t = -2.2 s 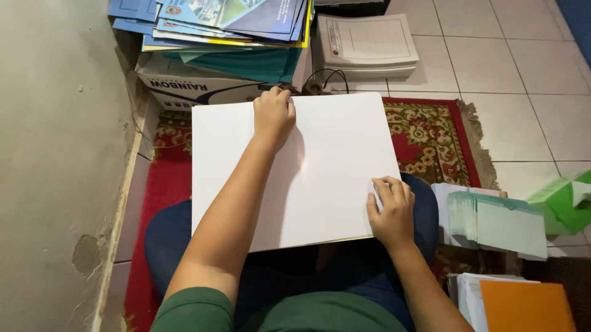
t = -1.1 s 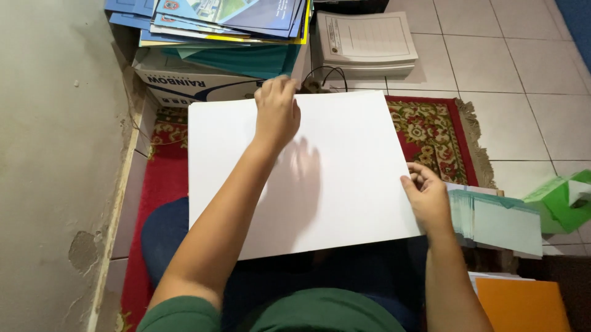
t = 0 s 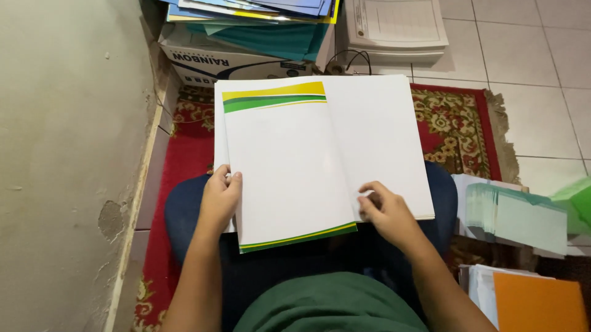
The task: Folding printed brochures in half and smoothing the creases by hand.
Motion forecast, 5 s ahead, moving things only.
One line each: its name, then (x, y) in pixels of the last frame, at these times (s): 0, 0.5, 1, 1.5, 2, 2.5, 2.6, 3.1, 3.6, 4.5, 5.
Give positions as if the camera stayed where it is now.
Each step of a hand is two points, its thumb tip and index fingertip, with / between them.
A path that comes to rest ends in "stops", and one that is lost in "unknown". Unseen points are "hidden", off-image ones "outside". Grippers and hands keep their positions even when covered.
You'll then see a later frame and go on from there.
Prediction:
left hand: (238, 175)/(242, 175) (305, 150)/(318, 122) (315, 131)/(311, 106) (313, 130)/(309, 105) (311, 128)/(307, 103) (313, 129)/(309, 103) (312, 126)/(308, 102) (163, 147)/(163, 147) (297, 207)/(293, 182) (306, 132)/(301, 112) (304, 139)/(304, 116)
right hand: (360, 202)/(358, 195) (358, 191)/(351, 173) (335, 182)/(334, 163) (315, 114)/(320, 90) (322, 149)/(321, 122) (319, 140)/(322, 114) (324, 147)/(327, 122) (327, 147)/(329, 123) (325, 146)/(328, 122) (328, 147)/(332, 120) (321, 134)/(326, 106)

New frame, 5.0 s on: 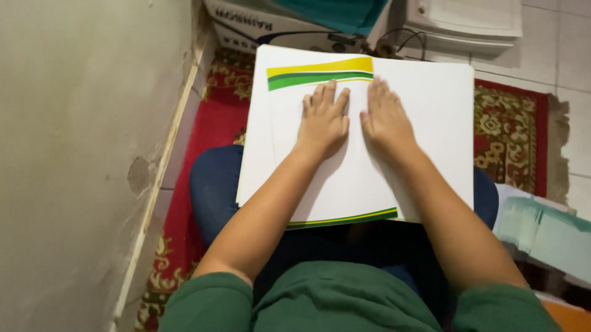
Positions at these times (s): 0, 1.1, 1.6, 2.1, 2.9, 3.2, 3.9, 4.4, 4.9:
left hand: (343, 117)/(348, 92) (335, 114)/(345, 91) (338, 113)/(349, 91) (336, 114)/(346, 92) (380, 113)/(377, 87) (371, 63)/(367, 37) (359, 104)/(356, 76) (360, 102)/(359, 73) (370, 62)/(359, 38)
right hand: (363, 114)/(373, 84) (369, 173)/(378, 143) (357, 99)/(371, 73) (361, 128)/(371, 102) (367, 176)/(378, 145) (368, 180)/(377, 149) (360, 78)/(368, 52) (372, 178)/(383, 147) (372, 182)/(382, 151)

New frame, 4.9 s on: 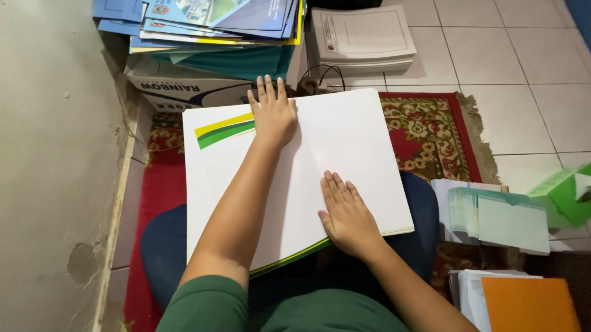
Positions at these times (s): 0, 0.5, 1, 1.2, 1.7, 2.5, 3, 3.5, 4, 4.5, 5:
left hand: (294, 101)/(279, 82) (286, 135)/(279, 112) (283, 136)/(279, 112) (282, 135)/(279, 111) (296, 103)/(283, 83) (295, 141)/(294, 116) (300, 133)/(291, 114) (303, 133)/(290, 115) (303, 133)/(287, 113) (300, 135)/(290, 113) (312, 117)/(299, 95)
right hand: (319, 212)/(322, 180) (300, 166)/(301, 137) (291, 143)/(293, 115) (312, 189)/(313, 159) (325, 218)/(328, 186) (304, 180)/(306, 150) (301, 161)/(301, 135) (290, 144)/(286, 115) (289, 131)/(280, 99) (313, 198)/(313, 167) (319, 217)/(322, 186)

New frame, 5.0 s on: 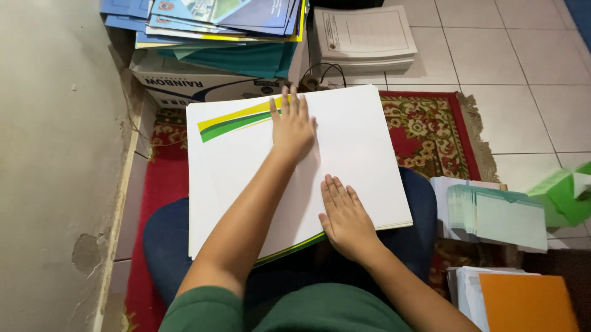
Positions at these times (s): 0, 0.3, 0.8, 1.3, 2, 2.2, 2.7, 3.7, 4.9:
white brochure with green and yellow stripes: (264, 178) (263, 183) (266, 184) (264, 120) (260, 23) stops
white brochure with green and yellow stripes: (353, 153) (353, 153) (353, 153) (353, 153) (353, 153) (353, 153) (291, 169) (301, 164) (265, 177)
left hand: (313, 118)/(301, 97) (314, 196)/(315, 168) (288, 215)/(294, 189) (288, 222)/(294, 215) (257, 215)/(279, 199) (262, 193)/(300, 176) (320, 193)/(313, 164) (299, 183)/(308, 171) (285, 189)/(272, 168)
right hand: (320, 214)/(323, 184) (322, 216)/(325, 189) (340, 203)/(333, 193) outside (249, 218)/(234, 183) (273, 225)/(276, 180) (368, 185)/(373, 169) (361, 186)/(359, 173) (318, 197)/(313, 178)

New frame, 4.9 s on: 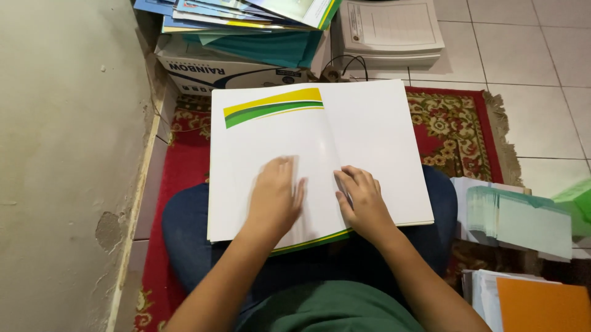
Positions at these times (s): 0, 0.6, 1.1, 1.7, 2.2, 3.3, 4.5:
left hand: (305, 182)/(293, 159) (321, 133)/(317, 110) (316, 131)/(314, 109) (308, 131)/(306, 107) (306, 132)/(305, 106) (309, 127)/(303, 106) (309, 123)/(301, 105)
right hand: (338, 192)/(333, 172) (327, 188)/(332, 159) (323, 185)/(329, 155) (320, 172)/(326, 145) (319, 151)/(319, 124) (316, 138)/(315, 111) (318, 169)/(318, 141)

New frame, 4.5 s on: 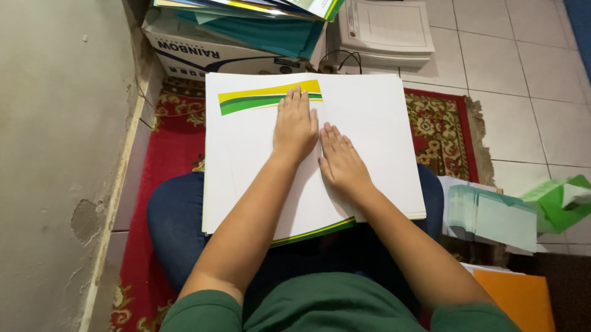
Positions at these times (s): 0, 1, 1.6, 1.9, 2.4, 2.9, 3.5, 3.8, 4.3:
left hand: (314, 111)/(306, 92) (313, 120)/(317, 95) (330, 97)/(318, 73) (326, 102)/(313, 77) (314, 120)/(308, 97) stops
right hand: (320, 158)/(321, 130) (332, 193)/(336, 164) (331, 192)/(335, 162) (332, 194)/(335, 164) (318, 149)/(323, 122) (314, 115)/(319, 88) (326, 183)/(332, 153) (312, 121)/(318, 92) (324, 154)/(329, 125)

